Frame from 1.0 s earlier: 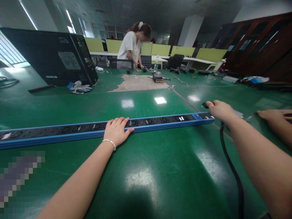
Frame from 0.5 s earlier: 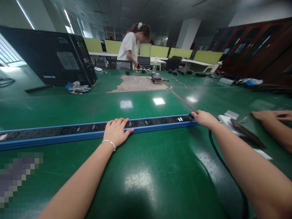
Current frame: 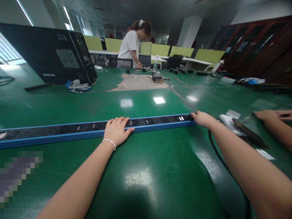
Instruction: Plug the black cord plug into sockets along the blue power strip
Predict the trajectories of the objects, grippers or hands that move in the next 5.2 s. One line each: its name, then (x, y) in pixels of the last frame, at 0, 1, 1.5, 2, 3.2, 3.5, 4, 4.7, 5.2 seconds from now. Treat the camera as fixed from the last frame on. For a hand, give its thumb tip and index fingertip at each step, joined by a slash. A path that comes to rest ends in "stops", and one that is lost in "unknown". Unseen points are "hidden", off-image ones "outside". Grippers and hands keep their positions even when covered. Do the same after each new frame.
black power cord plug: (192, 116) (191, 117) (192, 117) (203, 103) (173, 117) (172, 117) (172, 118) (173, 115) (164, 116)
right hand: (191, 114)/(194, 117) (191, 114)/(196, 118) (191, 114)/(196, 118) (203, 101)/(206, 107) (172, 116)/(175, 120) (171, 116)/(176, 119) (172, 117)/(176, 120) (174, 112)/(178, 117) (165, 112)/(168, 120)

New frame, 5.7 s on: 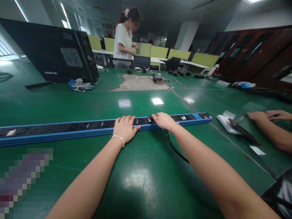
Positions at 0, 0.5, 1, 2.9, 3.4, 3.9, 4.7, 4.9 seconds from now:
black power cord plug: (151, 117) (148, 120) (147, 121) (123, 120) hidden hidden (124, 121) (126, 121)
left hand: (139, 126)/(135, 117) (139, 125)/(135, 117) (128, 128)/(121, 116) (118, 130)/(112, 118) (119, 130)/(112, 118) (119, 130)/(112, 118) (126, 119)/(123, 118) (124, 121)/(125, 119)
right hand: (152, 115)/(155, 122) (146, 120)/(148, 121) (148, 125)/(147, 123) (123, 122)/(126, 126) unknown

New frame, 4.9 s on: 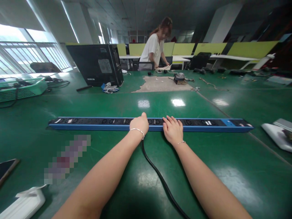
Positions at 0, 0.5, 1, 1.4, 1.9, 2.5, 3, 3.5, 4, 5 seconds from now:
black power cord plug: (144, 120) (145, 112) (115, 119) (116, 119) (118, 119) (118, 119) (116, 117) (141, 119) stops
left hand: (143, 120)/(143, 118) (145, 111)/(142, 109) (116, 116)/(113, 117) (119, 117)/(115, 118) (121, 119)/(117, 118) (120, 119)/(117, 118) (119, 115)/(115, 116) (141, 117)/(138, 118) (143, 117)/(139, 116) (144, 119)/(140, 117)

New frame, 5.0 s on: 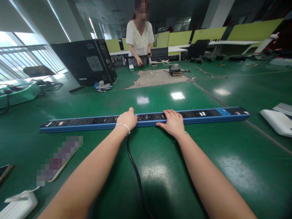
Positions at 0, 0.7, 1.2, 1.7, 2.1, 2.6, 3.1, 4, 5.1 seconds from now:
black power cord plug: (132, 117) (144, 106) (155, 114) (156, 114) (159, 114) (158, 116) (157, 117) (157, 119) (193, 112)
left hand: (135, 116)/(132, 114) (143, 103)/(140, 104) (157, 111)/(154, 110) (157, 112)/(154, 111) (163, 114)/(158, 110) (161, 115)/(157, 112) (152, 112)/(149, 113) (153, 124)/(149, 113) (154, 124)/(149, 113)
right hand: (157, 122)/(163, 112) (161, 123)/(163, 112) (161, 123)/(163, 112) (161, 123)/(162, 112) (161, 124)/(163, 113) (162, 123)/(163, 112) (163, 122)/(160, 111) (157, 117)/(155, 111) (194, 111)/(193, 107)

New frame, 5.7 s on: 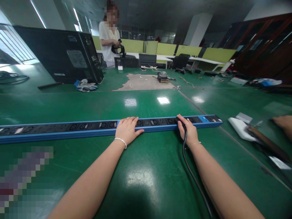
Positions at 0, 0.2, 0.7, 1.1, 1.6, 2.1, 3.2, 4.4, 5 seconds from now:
black power cord plug: (179, 120) (179, 120) (203, 118) (199, 118) (199, 119) (220, 115) (205, 119) (199, 118) (199, 118)
right hand: (179, 122)/(176, 116) (178, 122)/(176, 116) (206, 118)/(205, 114) (201, 118)/(199, 115) (200, 120)/(198, 115) (222, 117)/(220, 111) (206, 121)/(206, 116) (200, 119)/(199, 115) (200, 120)/(199, 115)

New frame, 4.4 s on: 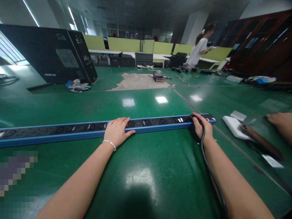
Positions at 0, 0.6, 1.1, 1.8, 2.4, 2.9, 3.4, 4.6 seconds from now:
black power cord plug: (193, 117) (193, 117) (197, 114) (173, 119) (171, 121) (185, 111) (141, 120) (138, 122)
right hand: (194, 118)/(193, 114) (194, 119)/(193, 114) (203, 114)/(201, 110) (173, 119)/(170, 115) (171, 121)/(169, 116) (188, 114)/(186, 107) (142, 119)/(140, 115) (138, 124)/(137, 117)

